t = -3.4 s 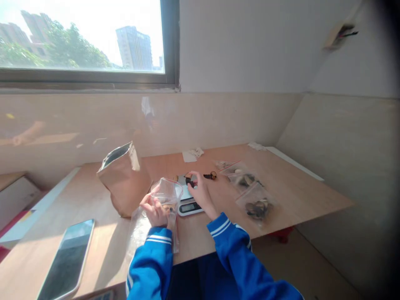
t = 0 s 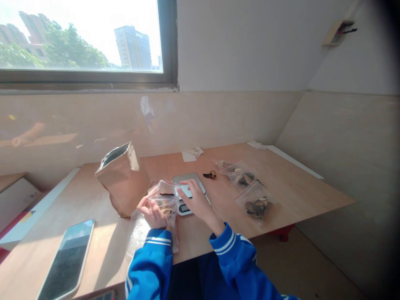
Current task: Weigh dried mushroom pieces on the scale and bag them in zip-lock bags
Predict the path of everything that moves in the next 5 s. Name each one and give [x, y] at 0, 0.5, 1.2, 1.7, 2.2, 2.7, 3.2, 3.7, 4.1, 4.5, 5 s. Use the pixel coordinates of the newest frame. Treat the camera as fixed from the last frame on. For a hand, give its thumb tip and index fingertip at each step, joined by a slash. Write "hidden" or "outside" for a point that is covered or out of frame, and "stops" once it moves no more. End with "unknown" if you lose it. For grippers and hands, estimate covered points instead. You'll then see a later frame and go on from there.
clear zip-lock bag of mushroom pieces: [164, 202] [165, 197] [185, 203] [194, 207] [194, 210] stops
left hand: [153, 200]/[148, 198] [151, 204]/[149, 197] [167, 199]/[165, 202] [175, 202]/[178, 205] [178, 204]/[178, 204] stops
right hand: [178, 191]/[178, 185] [176, 197]/[181, 184] [205, 190]/[196, 193] [213, 192]/[205, 190] [214, 195]/[208, 196] [215, 195]/[209, 195] [218, 194]/[211, 198] [217, 194]/[211, 200] [212, 196]/[209, 197] [211, 197]/[208, 197] [214, 196]/[209, 195]

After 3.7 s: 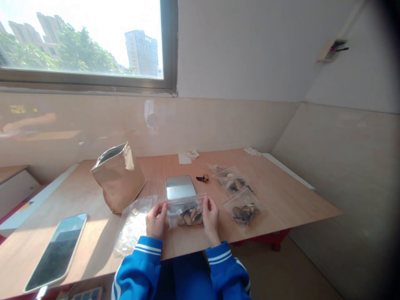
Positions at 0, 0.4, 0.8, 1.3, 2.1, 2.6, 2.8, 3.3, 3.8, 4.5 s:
left hand: [167, 205]/[169, 205] [170, 205]/[168, 204] [170, 205]/[168, 205] [169, 204]/[169, 204] [168, 207]/[167, 208] [171, 208]/[170, 208] [171, 208]/[169, 209] [174, 209]/[173, 209] [175, 211]/[175, 211] [178, 212]/[178, 211]
right hand: [207, 197]/[201, 203] [202, 199]/[199, 199] [200, 199]/[199, 199] [204, 198]/[199, 197] [199, 201]/[196, 202] [196, 204]/[193, 203] [195, 204]/[193, 204] [195, 206]/[192, 204] [191, 208]/[190, 209] [190, 208]/[187, 207]

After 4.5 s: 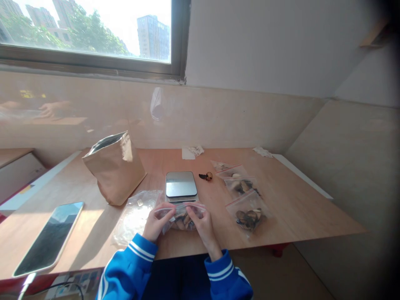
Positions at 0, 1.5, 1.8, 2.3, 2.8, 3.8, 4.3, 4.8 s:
clear zip-lock bag of mushroom pieces: [180, 217] [181, 220] [182, 220] [183, 221] [182, 221] [238, 208] [223, 188] [222, 188]
left hand: [175, 210]/[176, 209] [179, 212]/[178, 213] [181, 213]/[182, 213] [180, 214]/[179, 218] [171, 205]/[178, 210] stops
right hand: [188, 208]/[185, 205] [184, 212]/[183, 212] [185, 211]/[183, 212] [184, 212]/[183, 214] [194, 205]/[187, 213] [252, 199]/[244, 205] [226, 176]/[230, 168] [203, 178]/[198, 173]

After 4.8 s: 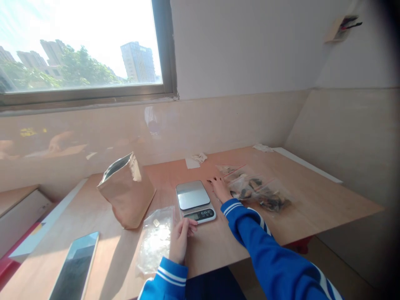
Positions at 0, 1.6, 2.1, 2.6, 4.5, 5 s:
brown kraft paper pouch: [127, 191] [127, 191] [145, 194] [159, 212] hidden hidden
small black and tan mushroom cluster: [215, 180] [196, 188] stops
left hand: [189, 218]/[197, 225] [143, 213]/[135, 213] [140, 213]/[132, 209] [143, 217]/[138, 208] unknown
right hand: [212, 184]/[207, 180] [207, 190]/[201, 183] [208, 191]/[203, 184] [172, 228]/[165, 216] unknown

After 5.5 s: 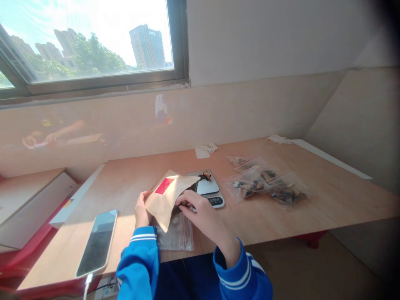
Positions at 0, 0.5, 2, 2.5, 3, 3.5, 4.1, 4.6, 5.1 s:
brown kraft paper pouch: [168, 197] [154, 175] [153, 174] [153, 174] [153, 174] [154, 173] [153, 173] [153, 172] [162, 179]
handful of dried mushroom slices: [186, 207] [202, 183] [204, 186] [205, 187] [204, 187] [203, 186] [201, 184] [201, 184] [204, 184]
left hand: [150, 196]/[152, 193] [154, 198]/[144, 191] [154, 197]/[142, 190] [154, 198]/[142, 190] [154, 198]/[142, 190] [154, 197]/[142, 190] [154, 197]/[142, 189] [154, 197]/[142, 189] [154, 198]/[147, 193]
right hand: [183, 206]/[175, 207] [205, 190]/[199, 189] [210, 191]/[211, 182] [212, 190]/[212, 186] [211, 186]/[208, 183] [210, 186]/[204, 181] [209, 193]/[202, 186] [209, 194]/[201, 188] [208, 191]/[197, 185]

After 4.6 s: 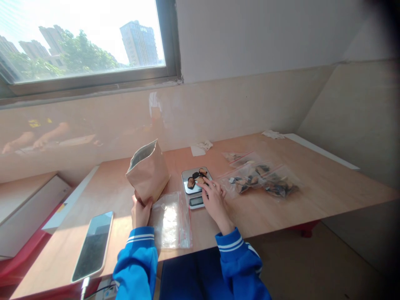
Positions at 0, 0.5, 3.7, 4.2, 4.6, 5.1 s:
brown kraft paper pouch: [148, 172] [158, 179] [162, 204] [151, 193] [143, 185] [134, 175]
few dried mushroom slices: hidden hidden hidden [174, 205] [201, 180] [196, 189]
left hand: [151, 197]/[138, 190] [151, 198]/[143, 193] [134, 199]/[136, 195] unknown
right hand: [205, 191]/[197, 186] [203, 189]/[193, 183] [171, 219]/[162, 208] [176, 207]/[175, 208] [202, 187]/[205, 191] [195, 190]/[193, 191]

